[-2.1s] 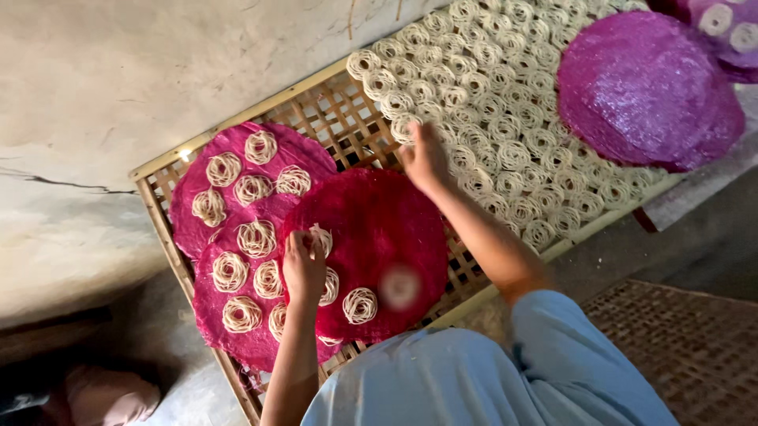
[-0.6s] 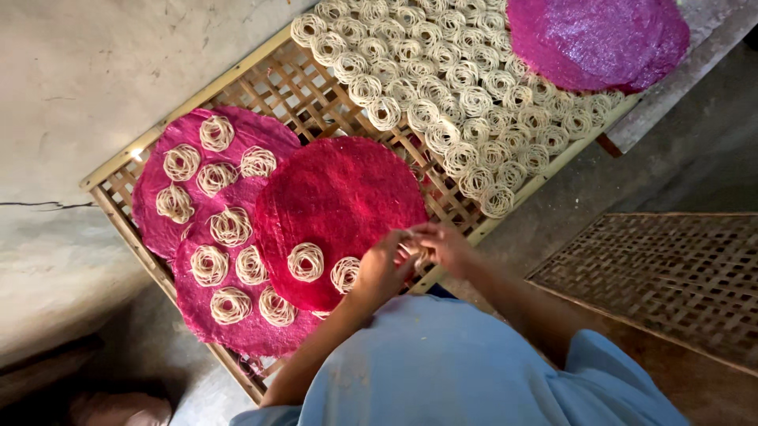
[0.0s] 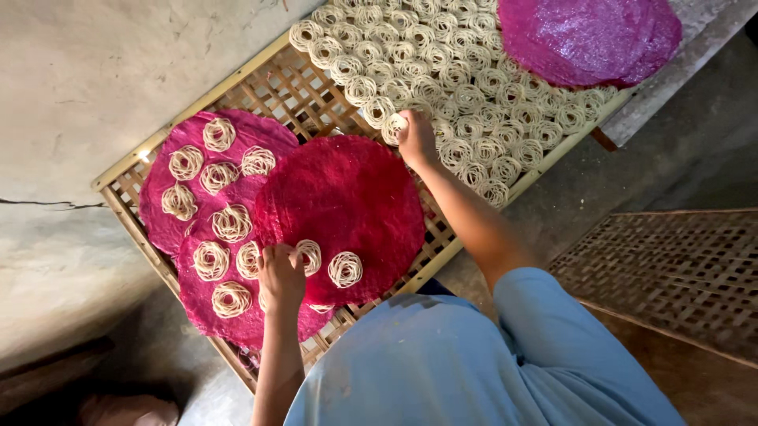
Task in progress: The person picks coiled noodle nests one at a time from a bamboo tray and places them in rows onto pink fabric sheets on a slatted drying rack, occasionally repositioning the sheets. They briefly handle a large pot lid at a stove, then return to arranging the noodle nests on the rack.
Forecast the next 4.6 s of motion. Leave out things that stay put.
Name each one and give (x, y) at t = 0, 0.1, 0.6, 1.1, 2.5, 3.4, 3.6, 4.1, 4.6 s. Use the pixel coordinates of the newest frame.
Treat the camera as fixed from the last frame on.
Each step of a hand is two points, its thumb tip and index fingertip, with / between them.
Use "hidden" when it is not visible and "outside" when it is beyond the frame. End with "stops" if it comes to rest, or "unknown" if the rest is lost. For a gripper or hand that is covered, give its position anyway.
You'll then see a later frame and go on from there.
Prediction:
red round fabric sheet: (340, 218) (340, 218) (340, 218) (340, 218) (340, 218) (336, 219) (329, 228) (225, 300) (504, 12)
coiled noodle nest: (306, 257) (309, 255) (397, 200) (417, 154) stops
coiled noodle nest: (345, 269) (345, 269) (347, 269) (350, 269) (435, 175) stops
left hand: (300, 256)/(290, 251) (310, 252)/(300, 248) (378, 245)/(369, 226) (344, 271)/(336, 263) (334, 251)/(326, 240) (372, 189)/(352, 177) (342, 203)/(327, 189) (209, 276)/(169, 267) (391, 169)/(370, 142)
right hand: (396, 124)/(398, 107) (400, 133)/(405, 107) (407, 196)/(402, 187) (424, 147)/(425, 133) (397, 190)/(411, 175) (384, 200)/(385, 193) (360, 239)/(355, 223) (362, 232)/(346, 212) (555, 29)/(546, 20)

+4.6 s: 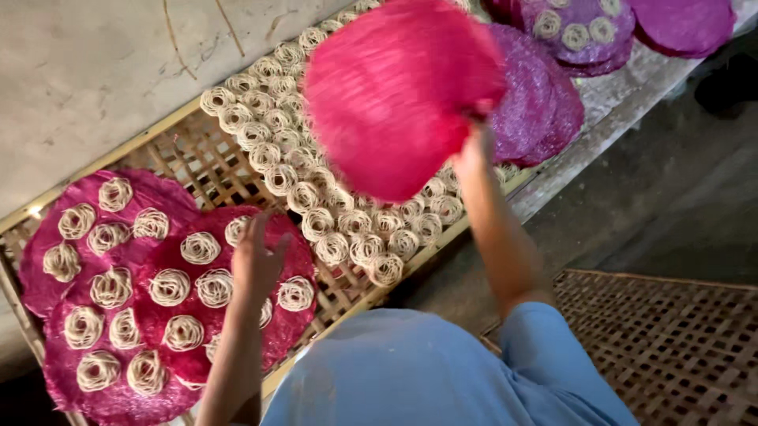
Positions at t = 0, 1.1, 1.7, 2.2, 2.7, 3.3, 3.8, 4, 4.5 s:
red round fabric sheet: (225, 296) (225, 296) (225, 296) (225, 296) (225, 296) (225, 296) (171, 283) (210, 278) (210, 278)
coiled noodle nest: (240, 231) (315, 272) (350, 262) (351, 267) (351, 267) (351, 267) hidden hidden hidden
coiled noodle nest: (262, 268) (262, 268) (262, 268) (342, 297) (356, 289) hidden hidden hidden hidden
coiled noodle nest: (295, 293) (295, 293) (295, 293) (295, 293) (314, 295) (345, 289) (286, 188) (229, 128) (193, 117)
left hand: (291, 235)/(271, 208) (309, 280)/(305, 263) (283, 257)/(277, 245) (324, 308)/(322, 288) (312, 292)/(308, 280) (224, 264)/(206, 249) (167, 251)/(152, 235) (197, 247)/(176, 225) (209, 238)/(198, 234)
right hand: (461, 108)/(457, 97) (328, 259)/(323, 260) (360, 260)/(358, 241) (362, 286)/(360, 277) (380, 284)/(387, 264) (365, 277)/(362, 274) (297, 181)/(301, 171) (233, 121)/(236, 105) (211, 111)/(200, 93)

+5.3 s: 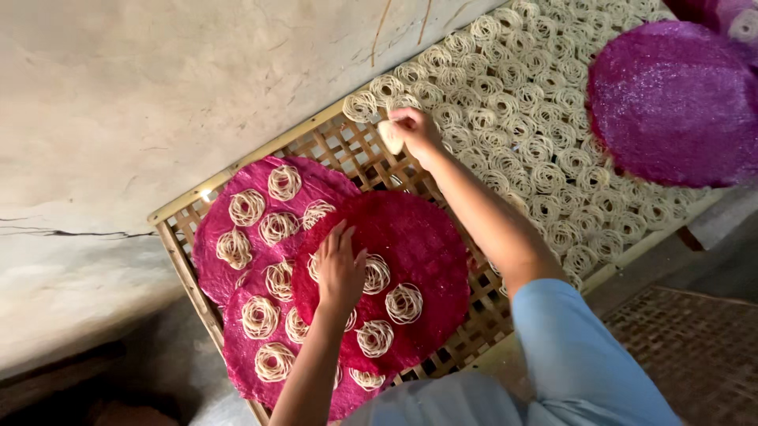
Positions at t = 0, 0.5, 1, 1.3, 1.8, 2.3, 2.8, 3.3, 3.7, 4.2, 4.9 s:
red round fabric sheet: (381, 280) (381, 280) (381, 280) (381, 280) (381, 280) (381, 280) (381, 280) (381, 280) (369, 283) (367, 272) (367, 272)
coiled noodle nest: (391, 136) (377, 125) stops
coiled noodle nest: (317, 266) (331, 264) (396, 185) (392, 142) stops
coiled noodle nest: (373, 273) (373, 273) (373, 273) (373, 273) (394, 265) (403, 166) (408, 166) (408, 166) (408, 166) (408, 166) (446, 222)
coiled noodle nest: (347, 317) (347, 317) (347, 317) (347, 317) (347, 317) (349, 312) (352, 307) (424, 289) (423, 188) stops
left hand: (361, 247)/(348, 227) (323, 269)/(314, 262) (380, 259)/(366, 238) (374, 276)/(362, 251) (403, 267)/(393, 255) (365, 292)/(359, 265) (355, 298)/(351, 292) (334, 287)/(313, 261) (297, 304)/(274, 277) (353, 276)/(340, 254) (410, 276)/(422, 255)
right hand: (388, 128)/(388, 118) (382, 124)/(376, 100) (397, 183)/(399, 183) (395, 136)/(396, 124) (410, 250)/(407, 250) (406, 168)/(409, 154) (403, 253)/(405, 249) (428, 280)/(423, 278) (423, 179)/(426, 164) (405, 153)/(412, 135) (463, 212)/(455, 196)

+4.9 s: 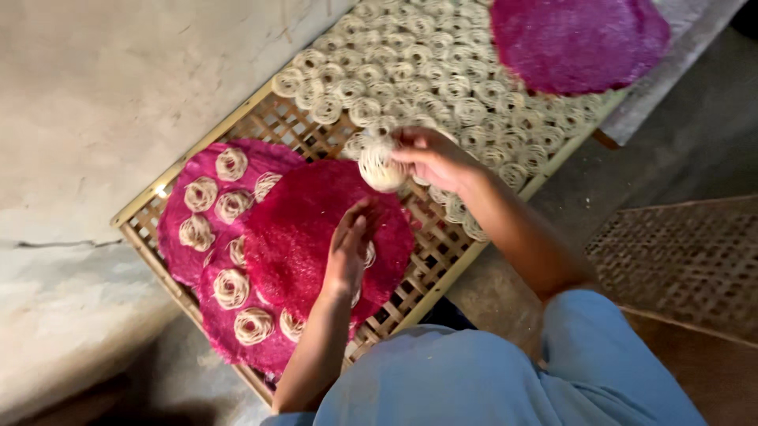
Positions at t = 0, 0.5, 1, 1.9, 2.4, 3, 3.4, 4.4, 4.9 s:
coiled noodle nest: (381, 166) (554, 143) outside outside outside outside outside outside outside
left hand: (359, 220)/(370, 202) (503, 131)/(556, 135) (705, 49)/outside outside outside outside outside outside outside
right hand: (394, 152)/(385, 142) (611, 179)/(602, 170) outside/(740, 131) outside outside outside outside outside outside

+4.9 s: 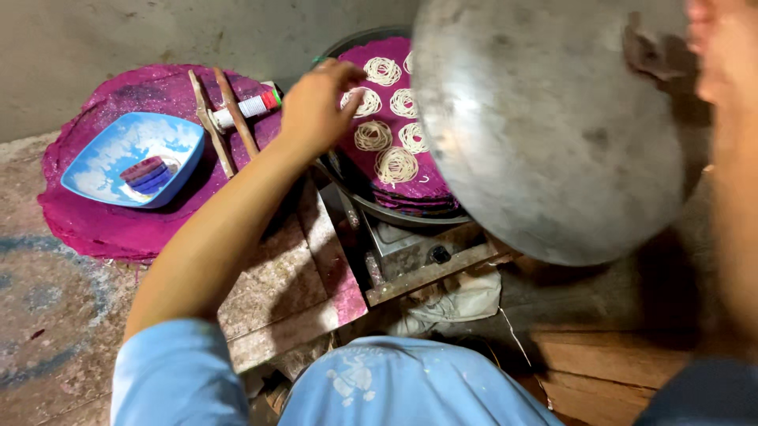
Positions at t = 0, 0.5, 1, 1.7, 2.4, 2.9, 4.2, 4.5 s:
large metal pot lid: (563, 112) (487, 116) (420, 119) (424, 117) (424, 117) hidden hidden hidden
left hand: (363, 97)/(363, 80) (356, 211)/(358, 180) (357, 212)/(355, 190) (322, 277)/(320, 257) outside outside outside outside

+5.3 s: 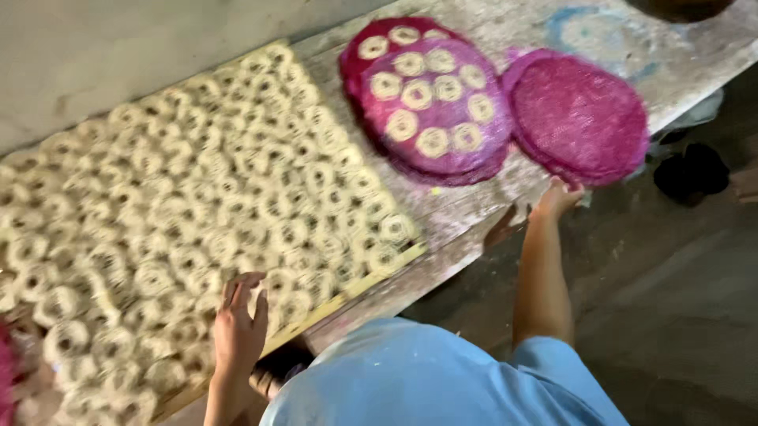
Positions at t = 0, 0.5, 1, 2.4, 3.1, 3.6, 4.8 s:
coiled noodle nest: outside outside outside (47, 244) (13, 256) stops
coiled noodle nest: hidden outside outside outside outside outside (13, 338)
coiled noodle nest: hidden outside outside outside outside (73, 275) (65, 264)
left hand: (261, 294)/(261, 278) outside outside (11, 404)/(5, 392) (14, 361)/(28, 353) outside outside
right hand: (553, 172)/(576, 176) (263, 336)/(265, 320) (218, 392)/(210, 392) (69, 230)/(79, 216) (46, 315)/(56, 317) (104, 261)/(110, 252) (113, 305)/(119, 303)

